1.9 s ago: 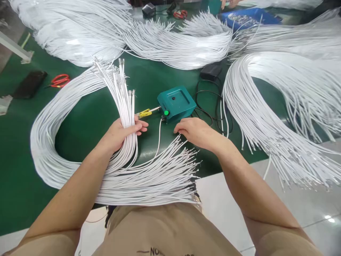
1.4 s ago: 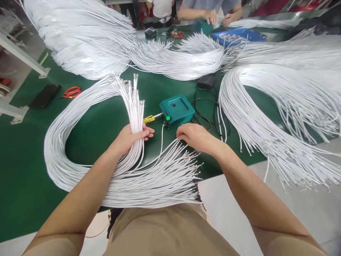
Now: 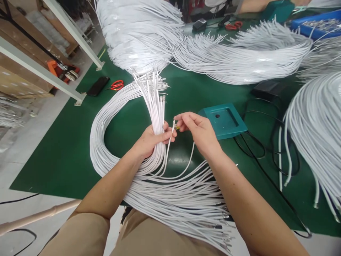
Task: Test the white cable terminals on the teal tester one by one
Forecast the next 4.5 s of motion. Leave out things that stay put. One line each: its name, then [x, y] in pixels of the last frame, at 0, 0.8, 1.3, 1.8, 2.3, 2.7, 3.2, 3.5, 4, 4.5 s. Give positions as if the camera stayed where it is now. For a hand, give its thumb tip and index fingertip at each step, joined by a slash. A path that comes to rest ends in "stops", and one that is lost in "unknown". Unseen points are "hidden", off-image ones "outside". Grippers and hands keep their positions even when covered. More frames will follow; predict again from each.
left hand: [174, 133]/[166, 130] [175, 135]/[166, 131] [175, 135]/[165, 131] [173, 134]/[165, 130] [175, 135]/[172, 119] [173, 133]/[172, 120] [174, 133]/[171, 122] stops
right hand: [183, 113]/[174, 119] [178, 120]/[175, 127] [180, 120]/[176, 126] [180, 127]/[180, 131] [179, 125]/[176, 130] [187, 123]/[184, 125] [191, 124]/[187, 127] [192, 123]/[187, 126] [195, 116]/[196, 107] [178, 169]/[174, 170]

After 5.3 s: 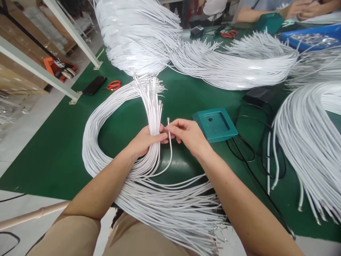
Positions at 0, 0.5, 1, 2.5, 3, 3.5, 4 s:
white cable with metal terminal: [171, 151] [168, 155] [167, 156] stops

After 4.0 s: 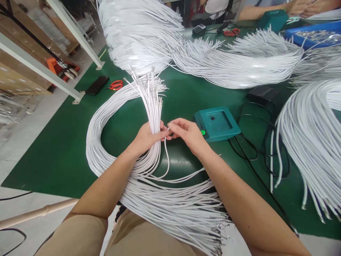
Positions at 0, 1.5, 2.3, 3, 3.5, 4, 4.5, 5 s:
looped bundle of white cables: [155, 123] [159, 122] [155, 123] [153, 121] [151, 126] [149, 127] [154, 131] [158, 123]
white cable with metal terminal: [167, 154] [171, 154] [169, 156] [166, 146] hidden hidden hidden hidden
white cable with metal terminal: hidden hidden hidden hidden [172, 172] [173, 180] [164, 157] [168, 157]
left hand: [170, 132]/[163, 129] [171, 134]/[169, 124] [167, 135]/[167, 124] [163, 128]/[166, 130] [163, 133]/[163, 130] [164, 140]/[162, 131] [168, 147]/[164, 139] [174, 137]/[168, 134]
right hand: [170, 123]/[170, 127] [187, 125]/[183, 127] [176, 131]/[174, 127] [165, 169]/[167, 169] [174, 175]/[173, 171] [170, 178]/[173, 174] [166, 131]/[170, 131] [168, 129]/[172, 130]

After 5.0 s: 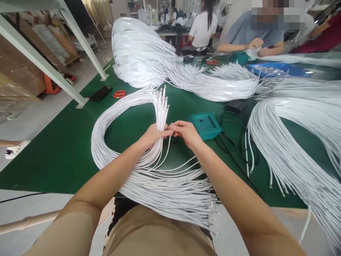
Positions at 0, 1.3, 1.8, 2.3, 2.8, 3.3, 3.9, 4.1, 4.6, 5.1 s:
looped bundle of white cables: [160, 122] [161, 125] [159, 124] [159, 123] [160, 123] [160, 123] [159, 125] [154, 124] [158, 122] [164, 127]
white cable with metal terminal: [168, 149] [171, 146] [170, 144] [169, 144] [169, 145] [169, 146] [169, 151] [166, 150] [164, 141] hidden
left hand: [173, 132]/[168, 131] [173, 132]/[167, 130] [171, 130]/[166, 128] [172, 129]/[169, 121] [170, 130]/[169, 124] [170, 132]/[168, 126] [170, 132]/[165, 129] [168, 130]/[163, 124] [168, 130]/[167, 126] [174, 138]/[170, 135]
right hand: [170, 125]/[172, 127] [175, 118]/[172, 126] [174, 120]/[172, 125] [172, 124]/[170, 126] [179, 126]/[177, 126] [183, 126]/[179, 126] [188, 122]/[188, 116] [177, 130]/[175, 130] [166, 163]/[171, 166] [174, 125]/[174, 126]

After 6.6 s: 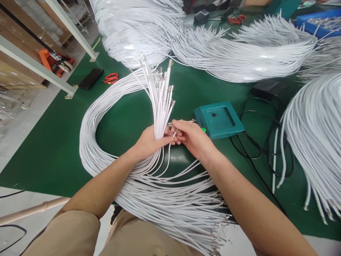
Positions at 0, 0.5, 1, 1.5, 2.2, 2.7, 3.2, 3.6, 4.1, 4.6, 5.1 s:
looped bundle of white cables: [159, 127] [156, 124] [156, 124] [156, 125] [156, 122] [158, 122] [156, 120] [151, 119] [150, 121] [150, 120] [154, 123]
white cable with metal terminal: [169, 155] [168, 152] [167, 152] [166, 152] [167, 151] [166, 150] [165, 150] [162, 138] [160, 132] hidden hidden
left hand: [176, 138]/[171, 136] [172, 134]/[166, 130] [172, 135]/[165, 130] [171, 136]/[172, 122] [170, 132]/[169, 121] [169, 133]/[168, 123] [168, 132]/[167, 124] [166, 130]/[164, 124] [163, 134]/[166, 118] [166, 130]/[162, 122] [171, 134]/[164, 130]
right hand: [173, 118]/[175, 132] [175, 120]/[170, 125] [174, 122]/[170, 125] [172, 125]/[172, 131] [186, 122]/[183, 123] [187, 122]/[183, 125] [197, 115]/[197, 103] [163, 156]/[164, 160] [161, 148]/[165, 155] [167, 130]/[168, 135] [171, 117]/[171, 127]

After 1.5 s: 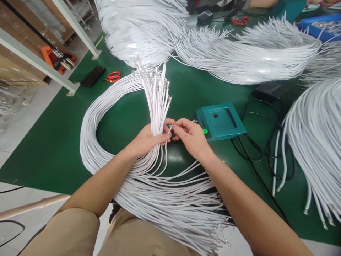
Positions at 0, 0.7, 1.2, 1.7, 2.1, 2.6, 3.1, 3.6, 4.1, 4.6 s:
looped bundle of white cables: [157, 124] [157, 121] [159, 121] [157, 120] [152, 119] [152, 120] [151, 119] [156, 123] stops
white cable with metal terminal: [166, 152] [167, 151] [167, 150] [165, 150] [163, 138] [161, 132] hidden hidden hidden hidden
white cable with metal terminal: hidden hidden hidden hidden hidden hidden [164, 146] [164, 149] [164, 149] [168, 152]
left hand: [172, 136]/[174, 122] [171, 132]/[170, 121] [170, 133]/[169, 123] [169, 132]/[168, 123] [167, 130]/[165, 123] [164, 134]/[167, 118] [167, 130]/[163, 122] [172, 134]/[165, 129] [171, 133]/[165, 128] [173, 135]/[168, 131]
right hand: [174, 125]/[174, 131] [187, 122]/[184, 123] [189, 122]/[184, 125] [198, 116]/[199, 104] [164, 156]/[164, 160] [161, 148]/[166, 155] [169, 130]/[169, 135] [173, 117]/[172, 127] [171, 124]/[174, 131] [171, 122]/[170, 128]

